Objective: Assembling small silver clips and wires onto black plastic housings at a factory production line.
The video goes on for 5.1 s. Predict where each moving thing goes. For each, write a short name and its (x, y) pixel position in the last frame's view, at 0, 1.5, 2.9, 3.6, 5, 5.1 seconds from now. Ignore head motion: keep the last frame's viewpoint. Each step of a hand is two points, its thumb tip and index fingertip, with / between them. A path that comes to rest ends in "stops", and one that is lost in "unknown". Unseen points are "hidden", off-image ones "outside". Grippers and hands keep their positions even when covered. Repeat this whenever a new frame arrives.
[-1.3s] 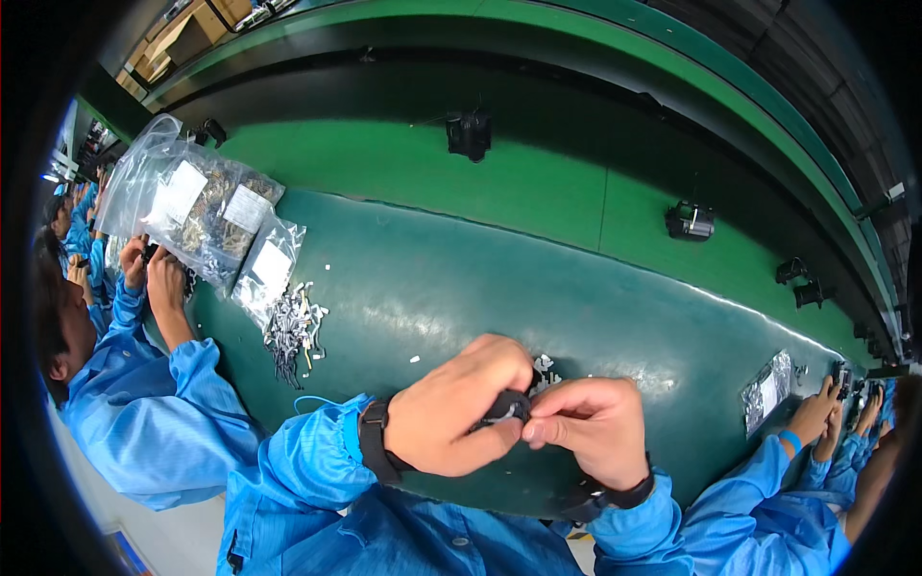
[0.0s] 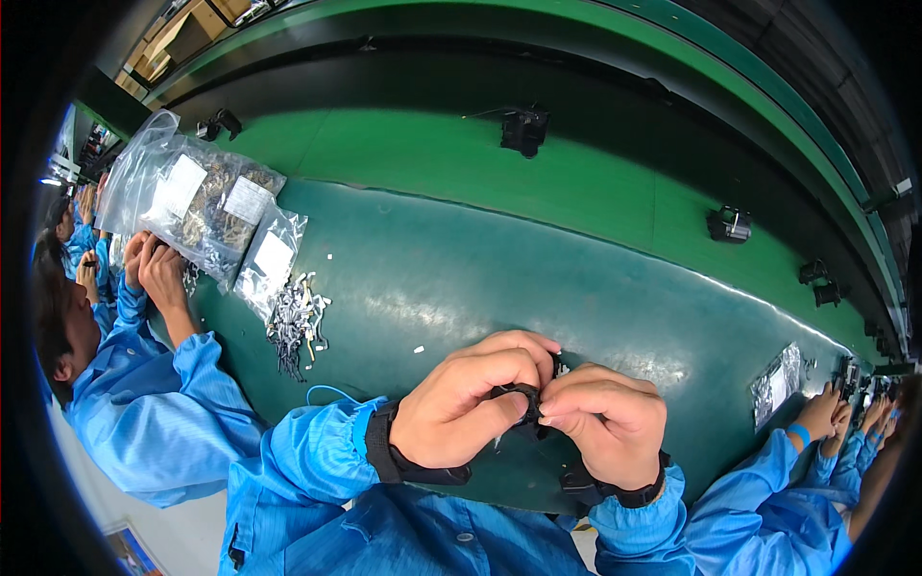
black plastic housing: (527, 402) (516, 334) (573, 257) (628, 164) stops
left hand: (518, 407)/(530, 402) (501, 376)/(523, 367) (509, 338)/(534, 297) (517, 310)/(534, 278) (549, 362)/(566, 348) (549, 358)/(565, 344)
right hand: (543, 416)/(543, 404) (486, 458)/(509, 443) (530, 307)/(541, 259) (595, 312)/(604, 280) (326, 281)/(325, 278) (319, 278)/(318, 275)

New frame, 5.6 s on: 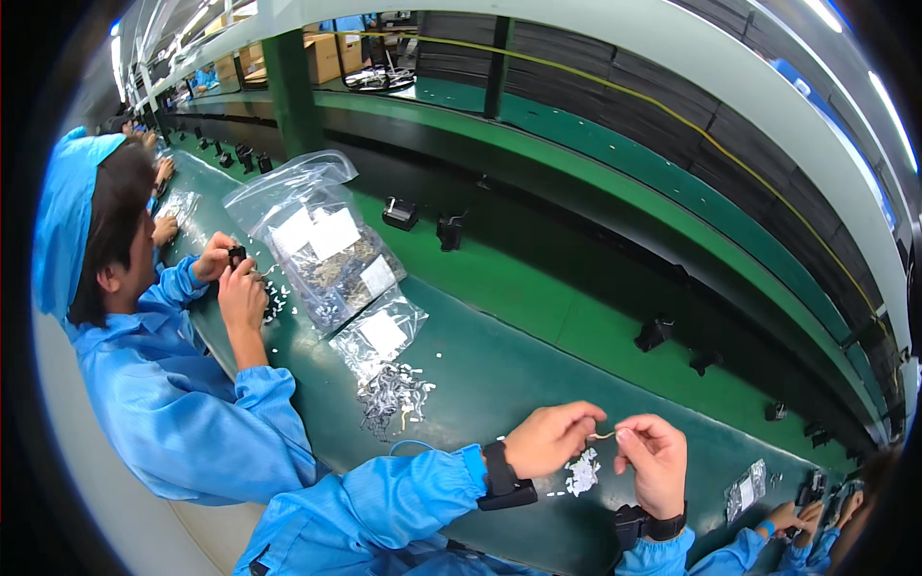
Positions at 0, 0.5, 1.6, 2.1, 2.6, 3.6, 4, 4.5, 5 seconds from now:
thin ribbon wire: (605, 435) (605, 460) (603, 462) (582, 477) (586, 444) (601, 440) (597, 436) (590, 432) (634, 409)
left hand: (589, 425)/(600, 421) (587, 472)/(600, 460) (587, 467)/(591, 471) (574, 479)/(572, 484) (579, 451)/(580, 458) (589, 459)/(592, 459) (597, 456)/(601, 455) (592, 452)/(597, 446) (562, 324)/(559, 293)
right hand: (618, 435)/(614, 431) (623, 453)/(617, 451) (616, 464)/(628, 456) (595, 476)/(607, 475) (595, 480)/(605, 469) (606, 460)/(612, 450) (605, 462)/(609, 450) (609, 451)/(606, 443) (649, 430)/(640, 426)

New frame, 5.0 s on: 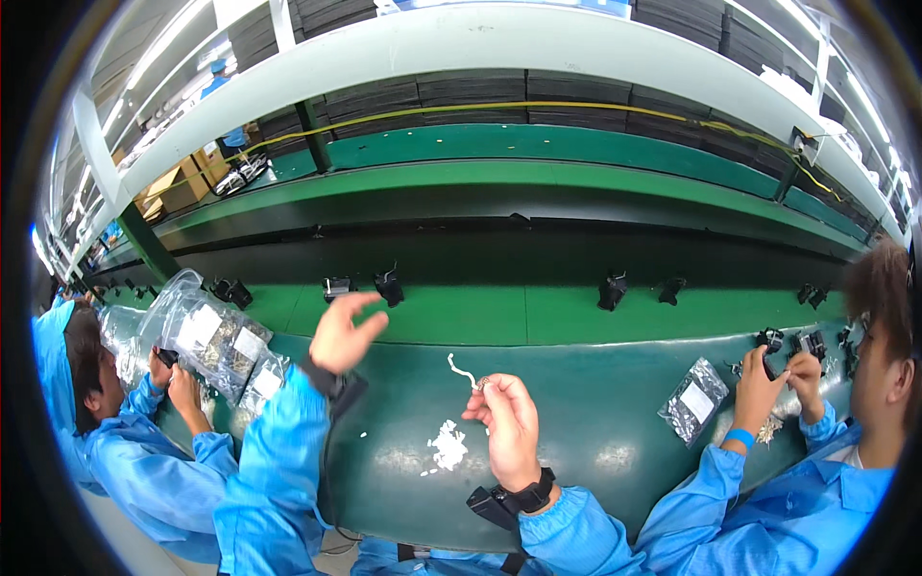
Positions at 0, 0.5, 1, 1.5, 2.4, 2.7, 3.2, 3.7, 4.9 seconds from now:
black plastic housing: (337, 288) (336, 282) (404, 422) (402, 428) (399, 424) (396, 423) (388, 417) (395, 423) (404, 461)
thin ribbon wire: (464, 373) (469, 374) (464, 454) (439, 477) (435, 469) (438, 466) (436, 470) (437, 469) (415, 496)
left hand: (388, 323)/(379, 298) (343, 289)/(335, 270) (379, 393)/(431, 410) (400, 414)/(435, 429) (419, 425)/(431, 421) (420, 421)/(430, 419) (409, 413)/(425, 413) (415, 407)/(433, 424) (440, 427)/(439, 468)
right hand: (491, 388)/(483, 387) (485, 395)/(489, 390) (470, 460)/(485, 448) (446, 488)/(454, 477) (436, 479)/(448, 472) (439, 478)/(451, 471) (436, 479)/(448, 472) (437, 480)/(440, 466) (441, 500)/(430, 488)

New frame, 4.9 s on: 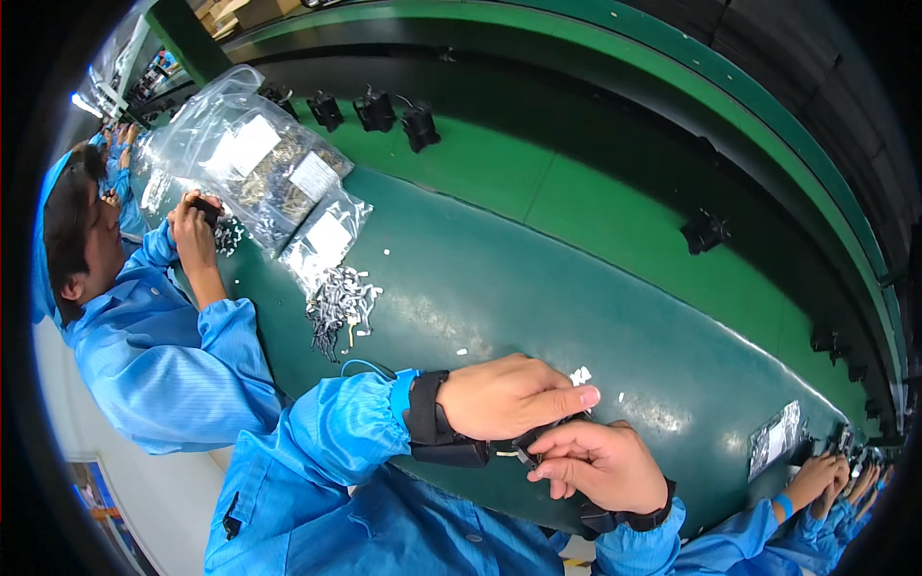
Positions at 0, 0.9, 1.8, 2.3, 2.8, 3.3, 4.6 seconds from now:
black plastic housing: (542, 436) (552, 418) (594, 390) (603, 365) (611, 370) (616, 366) (624, 374)
thin ribbon wire: (509, 454) (525, 436) (602, 393) (597, 397) (596, 402) (592, 399) (587, 414)
left hand: (596, 391)/(554, 427) (598, 368)/(548, 417) (569, 379)/(585, 344) (575, 400)/(581, 386) (577, 400)/(582, 387) (574, 413)/(574, 399) (585, 423)/(590, 398)
right hand: (543, 470)/(532, 449) (561, 454)/(559, 436) (607, 410)/(630, 386) (588, 410)/(614, 403) (586, 413)/(614, 413) (587, 411)/(611, 414) (606, 427)/(619, 400)

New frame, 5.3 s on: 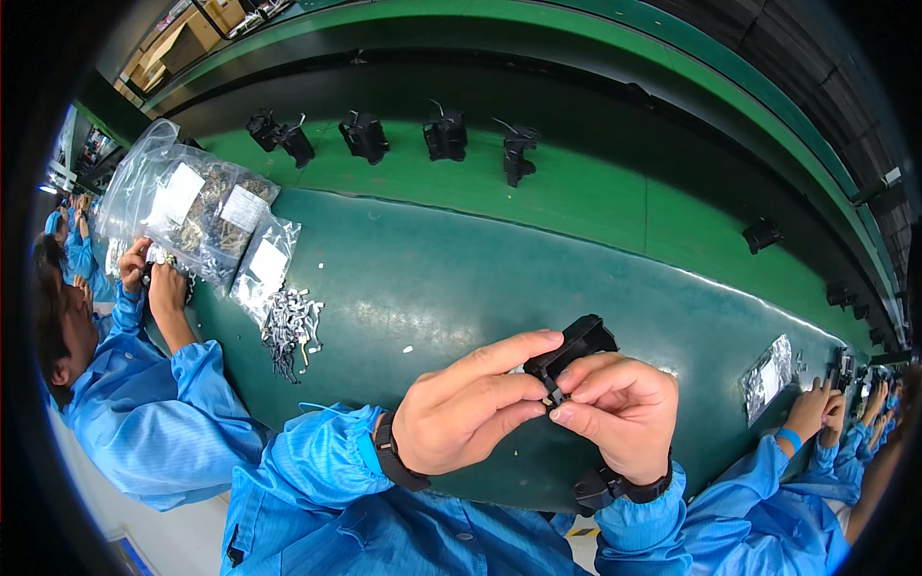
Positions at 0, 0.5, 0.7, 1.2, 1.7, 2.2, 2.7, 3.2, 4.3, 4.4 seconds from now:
black plastic housing: (571, 353) (564, 355) (563, 353) (558, 355) (552, 358) (550, 357) (537, 410) (532, 391) (519, 389) (520, 388)
thin ribbon wire: (547, 400) (545, 405) (544, 403) (535, 403) (534, 402) (534, 390) (530, 439) (535, 421) (521, 408) (520, 407)
left hand: (536, 408)/(537, 387) (528, 409)/(531, 393) (529, 404)/(529, 388) (525, 393)/(522, 382) (525, 387)/(522, 373) (526, 409)/(539, 347) (516, 410)/(535, 390) (523, 404)/(530, 393) (506, 396)/(521, 381) (507, 394)/(521, 378)
right hand: (561, 416)/(573, 394) (553, 423)/(568, 401) (547, 423)/(562, 400) (538, 418)/(554, 395) (534, 410)/(555, 395) (546, 400)/(569, 391) (544, 406)/(565, 388) (569, 383)/(549, 371) (553, 381)/(550, 358) (571, 376)/(567, 354)

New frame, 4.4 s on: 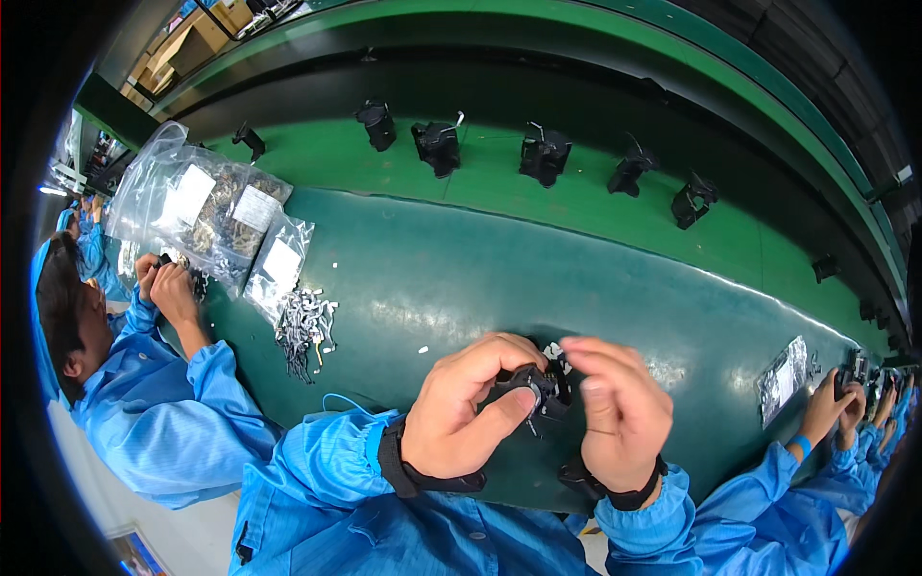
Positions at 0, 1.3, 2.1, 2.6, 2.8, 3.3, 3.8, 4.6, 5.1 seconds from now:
black plastic housing: (534, 389) (532, 345) (586, 329) (465, 194) (429, 167) (437, 132) (469, 134) stops
thin ribbon wire: (534, 409) (541, 351) hidden hidden hidden hidden hidden hidden hidden
left hand: (521, 395)/(535, 379) (505, 371)/(514, 335) (554, 380)/(574, 331) (448, 241)/(455, 208) (423, 230)/(413, 194) (417, 223)/(415, 192) (526, 302)/(539, 287) (540, 350)/(547, 329) (428, 381)/(423, 361)
right hand: (586, 377)/(583, 355) (566, 393)/(575, 375) (570, 346)/(598, 308) (464, 210)/(467, 194) (436, 162)/(442, 151) (441, 145)/(457, 127) unknown

